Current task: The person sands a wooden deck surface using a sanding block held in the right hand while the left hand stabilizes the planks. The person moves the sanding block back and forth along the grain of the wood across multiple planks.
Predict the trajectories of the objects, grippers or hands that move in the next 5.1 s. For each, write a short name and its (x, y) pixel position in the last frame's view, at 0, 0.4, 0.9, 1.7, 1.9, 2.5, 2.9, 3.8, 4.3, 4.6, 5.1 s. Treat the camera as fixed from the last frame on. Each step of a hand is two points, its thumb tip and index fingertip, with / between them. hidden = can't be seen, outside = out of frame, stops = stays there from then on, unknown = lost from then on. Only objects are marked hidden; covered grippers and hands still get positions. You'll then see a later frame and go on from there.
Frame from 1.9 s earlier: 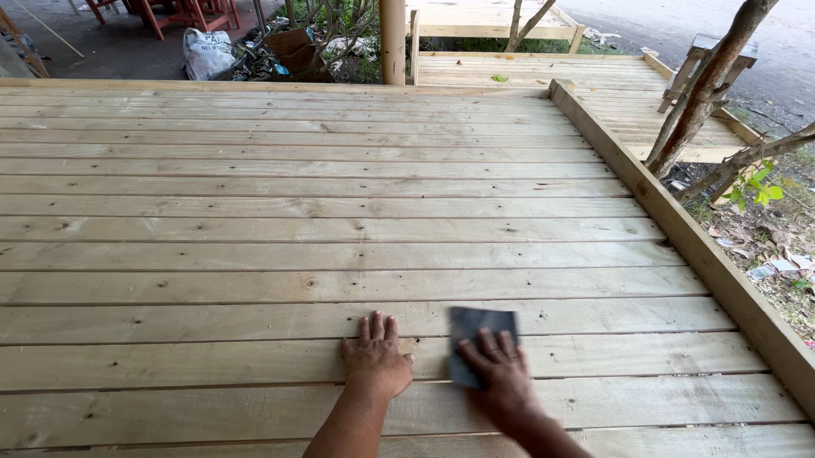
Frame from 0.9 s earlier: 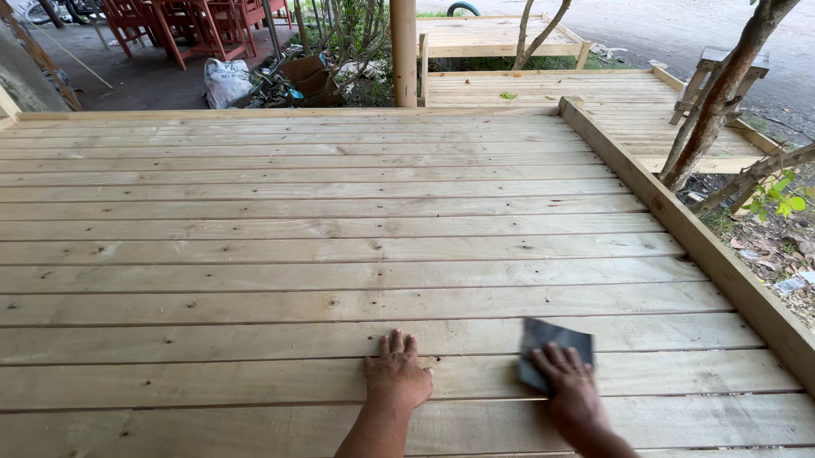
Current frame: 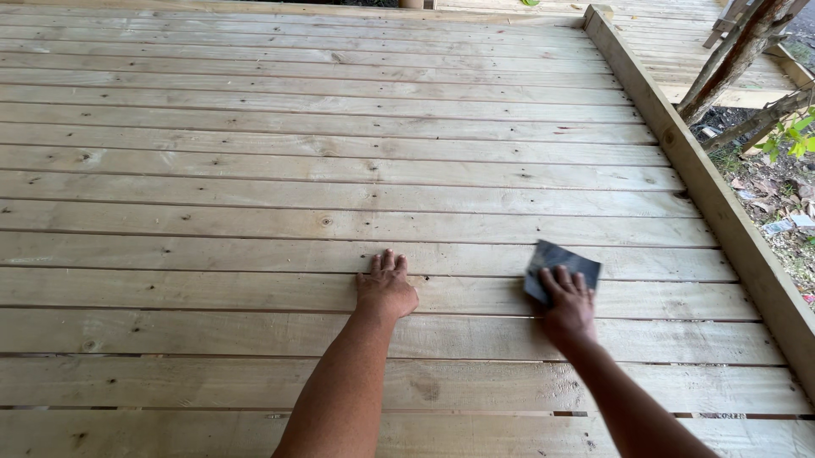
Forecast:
dark gray sandpaper sheet: (562, 272) (579, 270) (568, 266) (620, 272) (480, 264) (605, 265) (599, 259) (584, 247) (614, 275) (409, 257) (561, 271)
left hand: (405, 289)/(399, 252) (397, 289)/(399, 253) (397, 283)/(399, 256) (401, 284)/(404, 255) (400, 280)/(403, 255) (406, 293)/(399, 258) (405, 294)/(388, 257) (408, 290)/(390, 255) (322, 270)/(312, 236) (307, 267)/(300, 235) (310, 266)/(297, 234)
right hand: (538, 304)/(538, 269) (562, 293)/(554, 259) (557, 288)/(544, 258) (589, 301)/(590, 257) (465, 307)/(461, 265) (560, 289)/(569, 253) (584, 281)/(579, 252) (551, 261)/(552, 237) (578, 281)/(587, 259) (387, 290)/(390, 261) (522, 279)/(528, 251)

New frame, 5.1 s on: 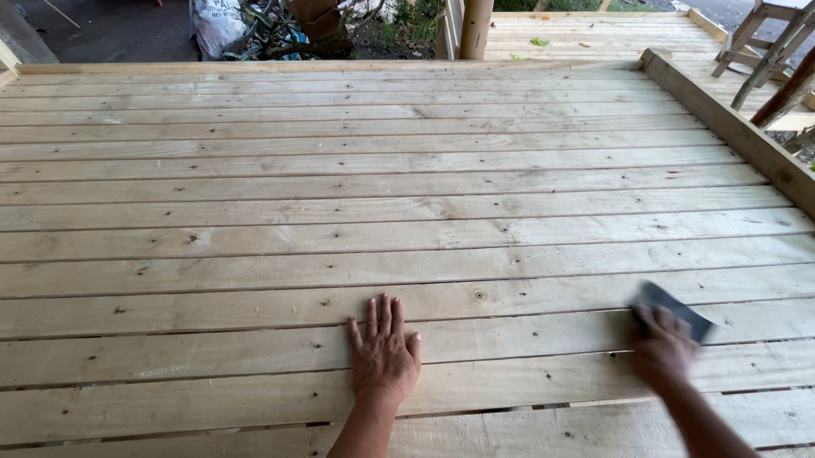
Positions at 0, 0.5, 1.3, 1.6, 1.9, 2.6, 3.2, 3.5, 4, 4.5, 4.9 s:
dark gray sandpaper sheet: (670, 316) (590, 280) (499, 334) (481, 289) (475, 306) (505, 271) (497, 310) (457, 287) (510, 277) (540, 298) (319, 302)
left hand: (416, 332)/(393, 297) (408, 333)/(390, 299) (410, 334)/(391, 298) (409, 334)/(391, 298) (409, 335)/(390, 300) (412, 334)/(392, 298) (415, 332)/(393, 297) (411, 333)/(394, 298) (352, 336)/(336, 301) (249, 336)/(221, 305) (248, 334)/(225, 303)
right hand: (624, 325)/(624, 294) (566, 302)/(561, 276) (488, 369)/(475, 334) (474, 316)/(458, 287) (464, 338)/(455, 306) (493, 293)/(487, 272) (478, 351)/(468, 310) (437, 320)/(437, 286) (482, 291)/(492, 266) (505, 305)/(508, 284) (311, 333)/(312, 305)

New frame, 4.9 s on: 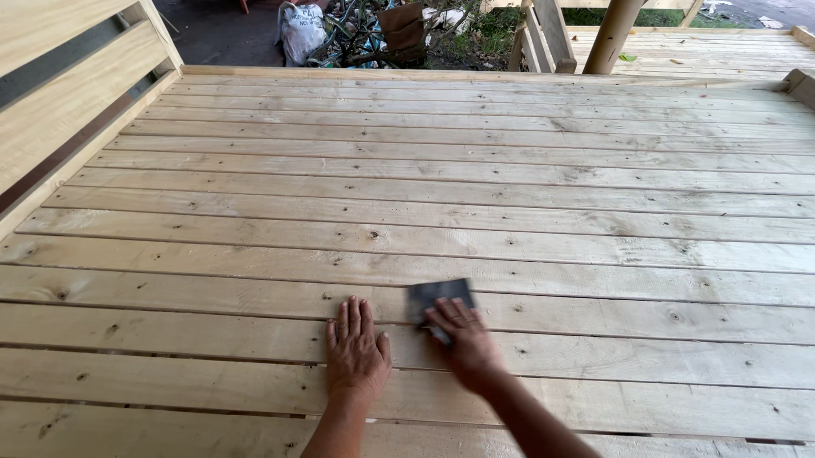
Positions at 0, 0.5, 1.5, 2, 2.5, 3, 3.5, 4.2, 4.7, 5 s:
dark gray sandpaper sheet: (441, 305) (453, 289) (560, 295) (434, 267) (313, 263) (345, 245) (458, 281) (371, 250) (345, 250) (339, 267)
left hand: (383, 331)/(360, 298) (384, 333)/(360, 300) (284, 326)/(261, 292) (250, 318)/(228, 284) (243, 320)/(214, 286) (260, 323)/(228, 290) (187, 310)/(165, 276) (192, 308)/(174, 272) stops
right hand: (434, 336)/(433, 308) (442, 314)/(442, 289) (513, 290)/(520, 275) (416, 278)/(412, 262) (303, 281)/(302, 260) (316, 259)/(326, 234) (416, 276)/(424, 255) (345, 255)/(357, 234) (326, 267)/(332, 240) (322, 285)/(327, 255)

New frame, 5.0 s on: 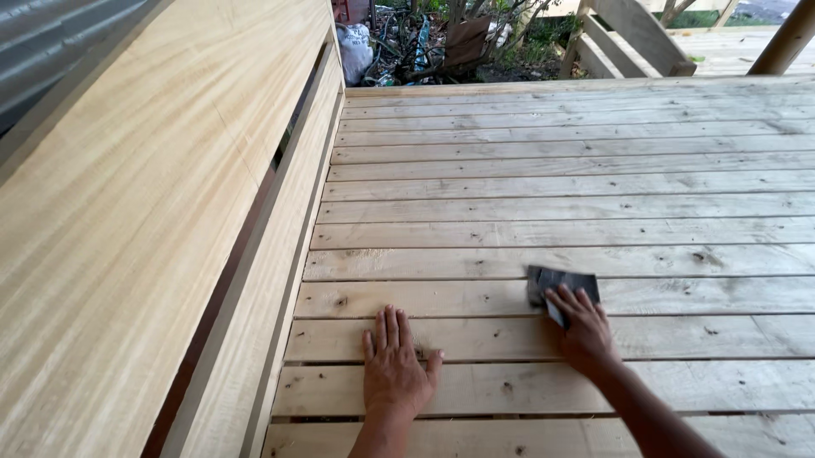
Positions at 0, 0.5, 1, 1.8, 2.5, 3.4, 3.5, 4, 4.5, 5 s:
dark gray sandpaper sheet: (563, 291) (560, 288) (530, 290) (457, 309) (434, 295) (412, 317) (398, 291) (379, 279) (365, 272) (348, 277)
left hand: (437, 351)/(395, 310) (437, 352)/(395, 314) (436, 351)/(396, 312) (424, 342)/(396, 309) (404, 341)/(379, 311) (365, 343)/(326, 323) (365, 342)/(326, 323) (359, 346)/(330, 324) (349, 338)/(325, 324) (341, 340)/(317, 323)
right hand: (545, 311)/(543, 279) (542, 310)/(540, 276) (523, 317)/(510, 283) (464, 343)/(441, 308) (426, 335)/(415, 297) (420, 356)/(392, 321) (400, 326)/(379, 294) (379, 314)/(359, 283) (363, 305)/(343, 272) (323, 320)/(323, 280)

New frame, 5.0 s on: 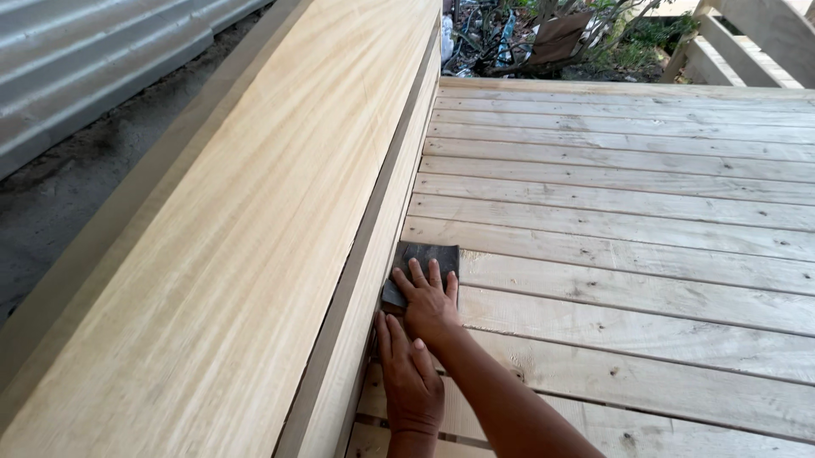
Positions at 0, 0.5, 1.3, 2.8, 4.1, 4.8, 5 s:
dark gray sandpaper sheet: (422, 274) (420, 288) (426, 257) (471, 246) (450, 266) (428, 264) (429, 254)
left hand: (414, 340)/(389, 317) (414, 342)/(376, 317) (426, 340)/(389, 312) (459, 349)/(418, 316) (439, 338)/(408, 306) stops
right hand: (392, 313)/(396, 272) (396, 327)/(388, 286) (412, 286)/(397, 253) (457, 269)/(448, 245) (432, 303)/(425, 263) (407, 294)/(400, 264) (414, 287)/(402, 251)

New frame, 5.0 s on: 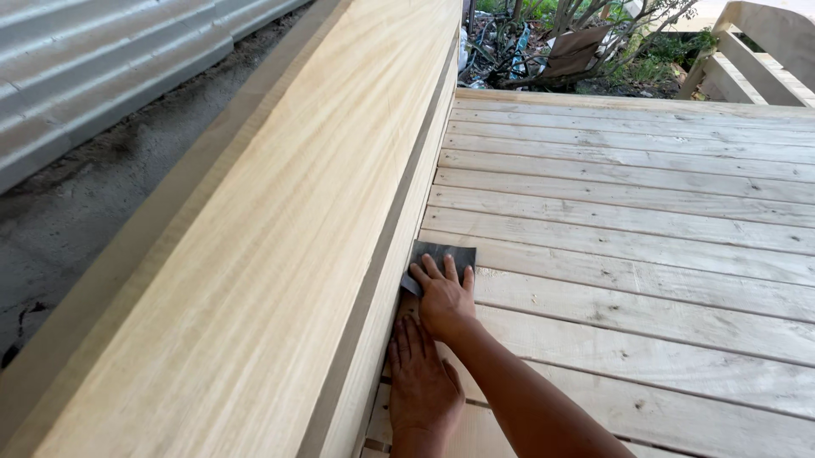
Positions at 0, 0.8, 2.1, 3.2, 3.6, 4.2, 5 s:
dark gray sandpaper sheet: (441, 267) (444, 277) (515, 266) (496, 274) (490, 266) (465, 277) (454, 269)
left hand: (445, 359)/(415, 318) (449, 352)/(419, 312) (457, 358)/(420, 318) (459, 356)/(418, 316) (461, 355)/(419, 314) (476, 354)/(424, 316) (474, 355)/(422, 316)
right hand: (424, 301)/(413, 263) (422, 307)/(416, 277) (497, 289)/(486, 257) (478, 301)/(470, 272) (473, 292)/(464, 262) (450, 318)/(436, 276) (447, 303)/(425, 267)

